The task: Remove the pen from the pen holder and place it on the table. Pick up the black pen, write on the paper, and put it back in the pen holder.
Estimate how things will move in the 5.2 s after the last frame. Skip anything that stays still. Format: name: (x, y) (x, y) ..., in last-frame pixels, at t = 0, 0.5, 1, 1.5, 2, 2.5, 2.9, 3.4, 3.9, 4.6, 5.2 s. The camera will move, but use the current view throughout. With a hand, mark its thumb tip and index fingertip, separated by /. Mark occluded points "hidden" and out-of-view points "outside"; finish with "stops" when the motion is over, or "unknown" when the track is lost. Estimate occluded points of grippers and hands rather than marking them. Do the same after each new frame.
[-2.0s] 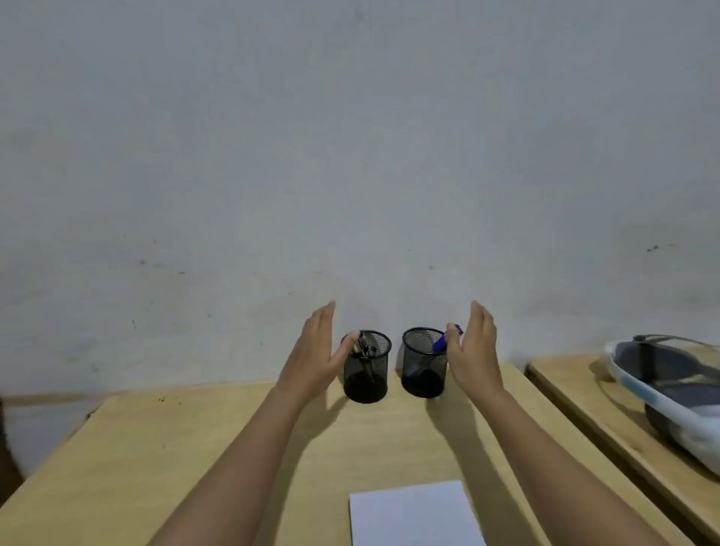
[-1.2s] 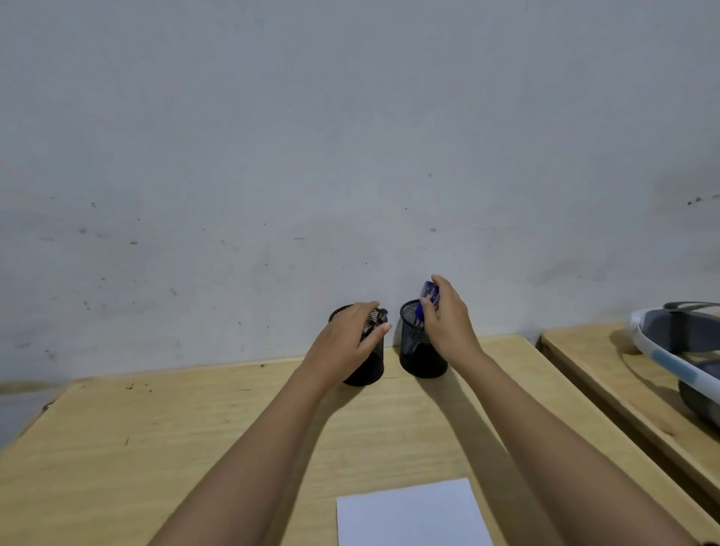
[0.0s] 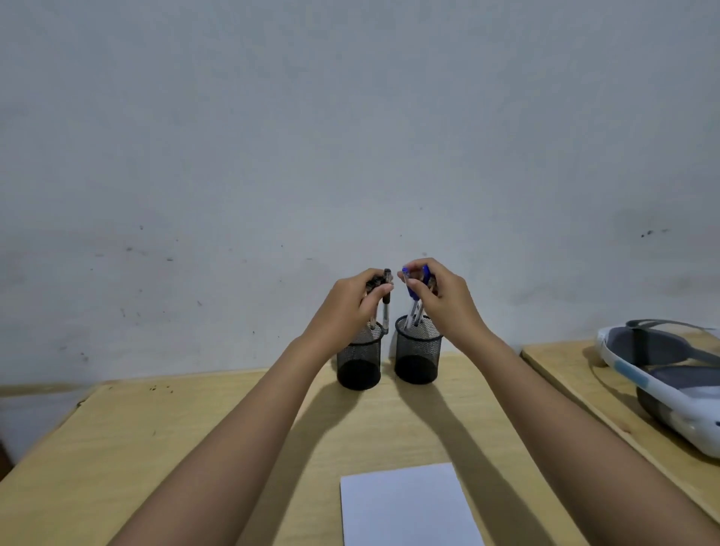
black gel pen: (378, 297) (359, 379) (338, 406) (331, 402) (326, 403) (338, 365) (364, 367) (447, 352) (407, 398) (398, 427) (396, 438)
bunch of blue and black pens: (419, 293) (419, 383) (446, 408) (442, 411) (448, 421) stops
clear pen cap with black clip: hidden hidden hidden hidden hidden hidden (310, 415) (256, 449) (267, 488) (265, 506) (265, 506)
left hand: (390, 282)/(391, 277) (370, 376)/(372, 371) (382, 415)/(379, 400) (379, 420)/(367, 390) (309, 440)/(270, 402) (312, 426)/(282, 406) (324, 395)/(332, 396) (259, 436)/(266, 442) (300, 443)/(299, 420) (357, 489)/(355, 461) (344, 475)/(350, 460)
right hand: (408, 277)/(402, 272) (407, 385)/(398, 383) (408, 412)/(402, 397) (400, 419)/(396, 391) (336, 408)/(335, 403) (326, 382)/(329, 371) (342, 373)/(343, 370) (422, 350)/(429, 351) (379, 393)/(377, 396) (348, 437)/(362, 435) (348, 443)/(362, 443)

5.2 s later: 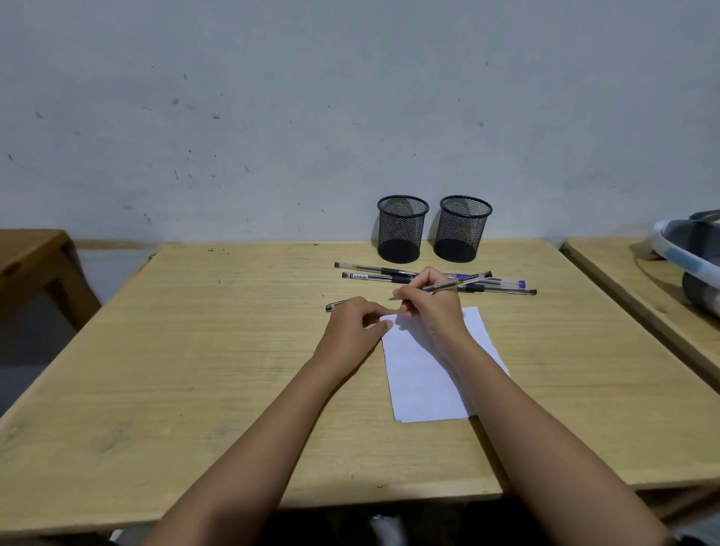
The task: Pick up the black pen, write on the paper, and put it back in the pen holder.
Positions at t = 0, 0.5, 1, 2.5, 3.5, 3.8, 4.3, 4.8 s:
black gel pen: (442, 286) (436, 283) (423, 289) (418, 282) (455, 260) (450, 259) (444, 265) (446, 243)
clear pen cap with black clip: (336, 305) (336, 305) (336, 305) (336, 305) (345, 299) (351, 285) (383, 273) (406, 235)
left hand: (389, 318)/(394, 309) (397, 343)/(381, 306) (399, 350)/(377, 310) (398, 345)/(377, 305) (358, 301)/(342, 292) (354, 297)/(355, 294) (389, 287)/(386, 273) (390, 249)/(388, 237)
right hand: (394, 293)/(409, 292) (387, 293)/(407, 289) (385, 312)/(391, 308) (384, 305)/(401, 297) (416, 264)/(415, 258) (413, 268)/(411, 262) (402, 271)/(400, 267) (408, 245)/(409, 239)

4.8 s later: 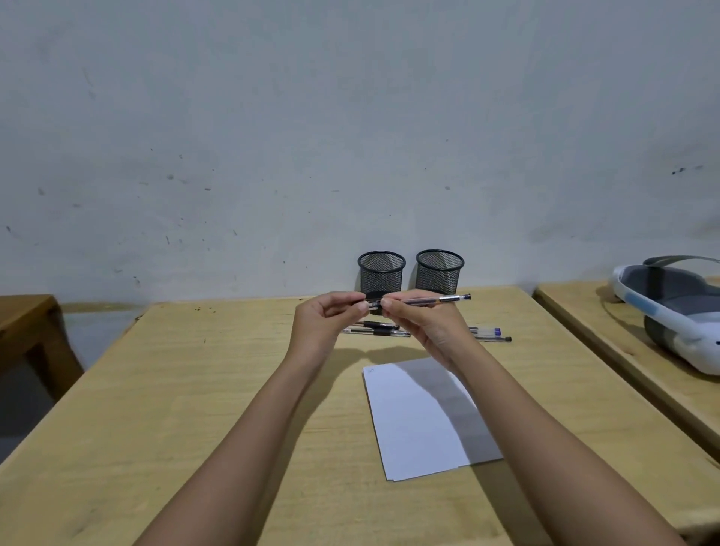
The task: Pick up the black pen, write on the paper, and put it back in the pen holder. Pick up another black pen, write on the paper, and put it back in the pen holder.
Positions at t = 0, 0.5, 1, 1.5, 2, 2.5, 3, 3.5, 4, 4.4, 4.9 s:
black gel pen: (417, 301) (393, 273) (407, 236) (397, 258) (380, 272) stops
black gel pen with white label: (374, 331) (374, 331) (374, 331) (374, 331) (374, 331) (358, 323) (398, 284) (399, 292) (393, 298) (451, 296) (428, 317)
clear pen cap with black clip: (372, 304) (373, 246) (417, 224) hidden hidden hidden hidden hidden hidden hidden hidden
clear pen cap with black clip: hidden hidden hidden hidden hidden hidden (363, 302) (357, 307) (349, 313) (322, 331) (322, 345)
left hand: (367, 307)/(365, 295) (373, 246)/(371, 233) (389, 284)/(369, 257) (386, 279)/(369, 256) (335, 343)/(313, 331) (334, 344)/(313, 330) (368, 312)/(369, 301) (354, 310)/(361, 321) (346, 311)/(354, 319) (321, 335)/(328, 333) (338, 340)/(333, 323)
right hand: (383, 303)/(384, 297) (396, 298)/(392, 285) (394, 246)/(397, 245) (384, 266)/(386, 256) (387, 315)/(385, 309) (360, 323)/(356, 323) (386, 291)/(396, 285) (387, 295)/(389, 294) (389, 297)/(390, 297) (437, 291)/(445, 297) (387, 325)/(396, 321)

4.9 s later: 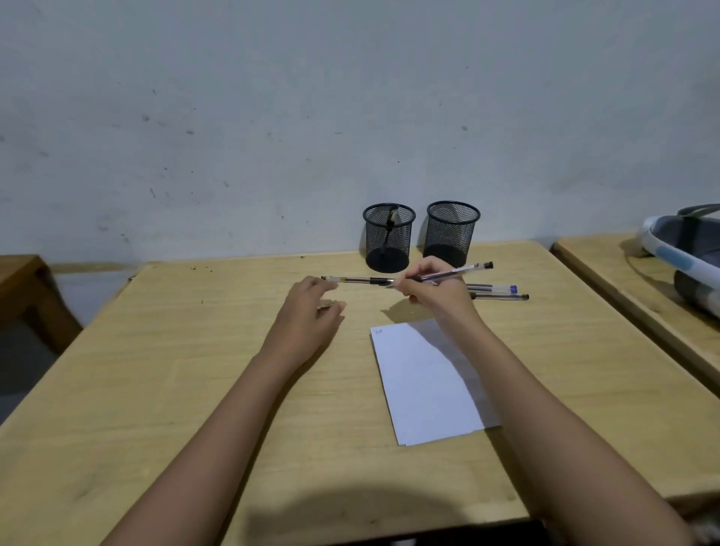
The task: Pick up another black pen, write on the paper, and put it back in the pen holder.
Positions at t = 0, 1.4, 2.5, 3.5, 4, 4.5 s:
black gel pen with white label: (441, 275) (416, 294) (419, 278) (434, 257) (442, 246) (439, 248)
clear pen cap with black clip: (325, 306) (320, 307) (320, 307) (346, 281) (373, 259) (387, 256)
left hand: (343, 299)/(337, 282) (387, 359)/(371, 318) (388, 344)/(371, 302) (344, 293)/(348, 287) (375, 272)/(372, 258) (379, 265)/(383, 253)
right hand: (396, 283)/(406, 279) (381, 320)/(397, 310) (382, 300)/(403, 295) (399, 265)/(399, 262) (409, 251)/(408, 248) (403, 257)/(404, 248)

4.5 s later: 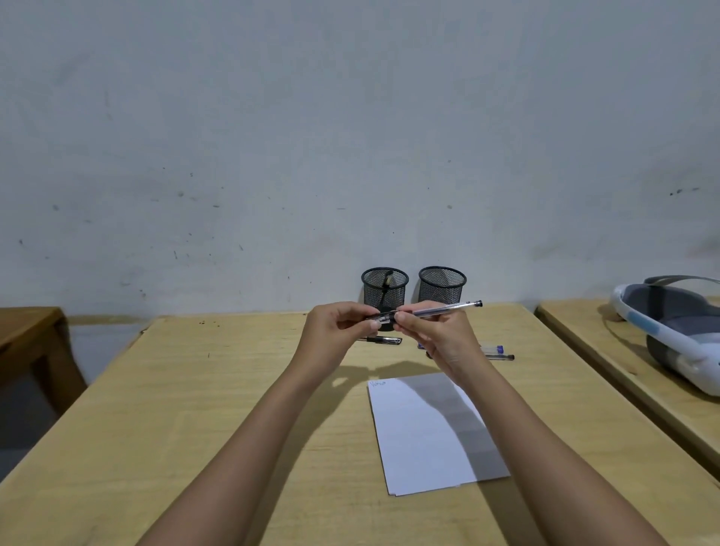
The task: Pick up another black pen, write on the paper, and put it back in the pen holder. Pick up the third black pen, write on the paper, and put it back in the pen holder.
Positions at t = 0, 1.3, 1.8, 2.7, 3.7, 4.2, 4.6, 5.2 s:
black gel pen with white label: (428, 312) (415, 257) (400, 282) (392, 288) stops
black gel pen with clear barrel: (370, 339) (370, 339) (370, 339) (356, 336) (481, 294) (426, 327) (427, 339) (423, 353)
clear pen cap with black clip: (381, 320) (428, 232) hidden hidden hidden hidden hidden hidden
clear pen cap with black clip: hidden hidden hidden hidden (288, 318) (333, 360) (330, 349) (326, 351)
left hand: (375, 326)/(379, 315) (388, 297)/(376, 276) (387, 296)/(372, 273) (329, 359)/(308, 336) (286, 322)/(295, 324) (334, 358)/(335, 353) (339, 346)/(336, 333) (387, 412)/(371, 371)
right hand: (397, 319)/(397, 311) (401, 264)/(405, 258) (390, 286)/(390, 276) (360, 335)/(357, 336) (464, 290)/(466, 291) (404, 328)/(405, 329) (391, 347)/(398, 344) (387, 369)/(405, 367)

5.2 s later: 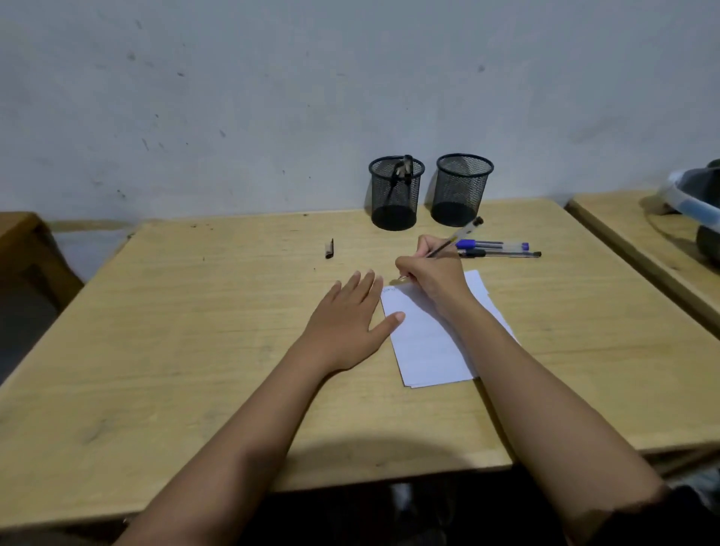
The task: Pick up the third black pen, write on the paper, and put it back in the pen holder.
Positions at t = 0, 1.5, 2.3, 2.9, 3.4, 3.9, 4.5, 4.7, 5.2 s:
black gel pen with clear barrel: (441, 248) (431, 246) (433, 246) (460, 220) (453, 206) (456, 196) (445, 201) (441, 204) (416, 193)
clear pen cap with black clip: (330, 249) (330, 249) (330, 249) (333, 253) (363, 238) (382, 218) (390, 216) (388, 217) (369, 193)
left hand: (399, 311)/(381, 270) (398, 311)/(380, 271) (398, 312)/(380, 272) (353, 247)/(339, 240) (357, 245)/(360, 243) (377, 229)/(378, 222) (383, 225)/(388, 218) (380, 224)/(385, 218) (359, 198)/(363, 183)
right hand: (399, 268)/(419, 264) (397, 272)/(420, 267) (397, 268)/(421, 265) (418, 228)/(420, 219) (417, 213)/(421, 209) (421, 204)/(423, 199) (410, 207)/(412, 204) (405, 211)/(407, 207) (436, 200)/(436, 187)

